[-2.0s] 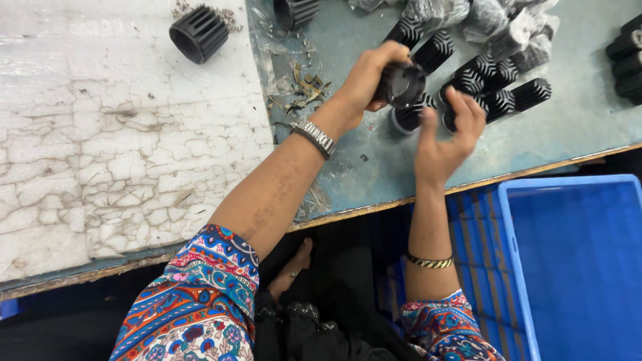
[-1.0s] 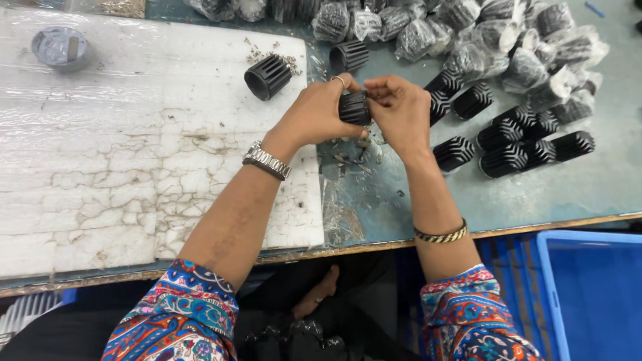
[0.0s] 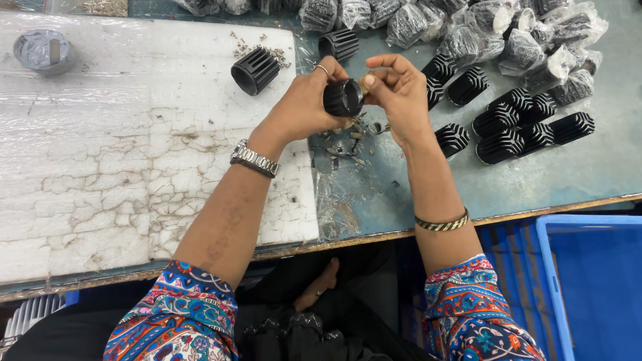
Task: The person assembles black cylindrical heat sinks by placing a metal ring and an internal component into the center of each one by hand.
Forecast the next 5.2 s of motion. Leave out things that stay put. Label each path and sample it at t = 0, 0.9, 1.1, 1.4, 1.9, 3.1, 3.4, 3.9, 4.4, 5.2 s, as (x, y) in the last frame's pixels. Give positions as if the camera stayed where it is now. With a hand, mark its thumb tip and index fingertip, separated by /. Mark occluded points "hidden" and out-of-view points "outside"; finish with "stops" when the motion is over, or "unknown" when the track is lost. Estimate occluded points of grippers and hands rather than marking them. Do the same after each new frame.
black finned cylindrical heat sink: (342, 98) (328, 82) (324, 74) (335, 83) (345, 94) (335, 100) (333, 97) (328, 98) (315, 81) (338, 101)
left hand: (348, 126)/(340, 80) (323, 86)/(325, 58) (322, 84)/(322, 49) (333, 93)/(333, 59) (342, 114)/(341, 74) (344, 127)/(332, 103) (341, 125)/(326, 102) (332, 132)/(336, 87) (318, 94)/(310, 61) (345, 116)/(338, 82)
right hand: (367, 78)/(370, 63) (361, 80)/(358, 65) (364, 80)/(360, 75) (355, 84)/(351, 79) (357, 87)/(350, 77) (352, 88)/(346, 78) (349, 88)/(348, 80) (354, 85)/(351, 89) (368, 78)/(365, 86) (344, 95)/(340, 88)

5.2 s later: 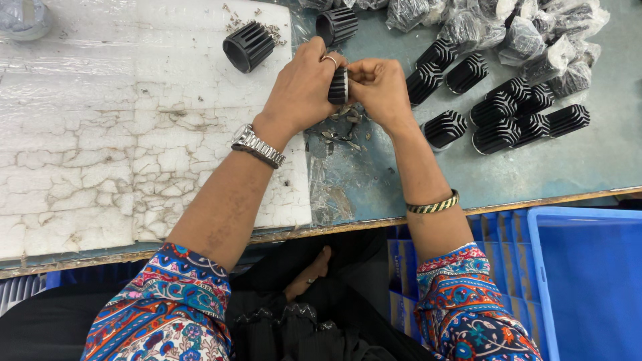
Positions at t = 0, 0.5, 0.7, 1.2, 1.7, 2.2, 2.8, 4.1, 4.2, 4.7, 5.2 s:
black finned cylindrical heat sink: (338, 86) (338, 88) (337, 86) (333, 81) (334, 86) (332, 70) (332, 73) (326, 68) (324, 64) (325, 62) (378, 17)
left hand: (345, 102)/(339, 66) (329, 99)/(333, 73) (333, 102)/(335, 70) (339, 109)/(341, 52) (335, 111)/(334, 68) (327, 90)/(330, 51) (325, 87)/(333, 50) (340, 94)/(324, 48) (339, 92)/(323, 44) (348, 81)/(327, 50) (383, 36)/(366, 20)
right hand: (345, 81)/(341, 73) (346, 81)/(346, 69) (346, 78)/(343, 68) (351, 73)/(343, 70) (352, 64)/(345, 66) (367, 47)/(359, 50) (342, 71)/(342, 55) (352, 65)/(342, 61) (358, 64)/(345, 68) (348, 75)/(345, 68) (331, 84)/(331, 71)

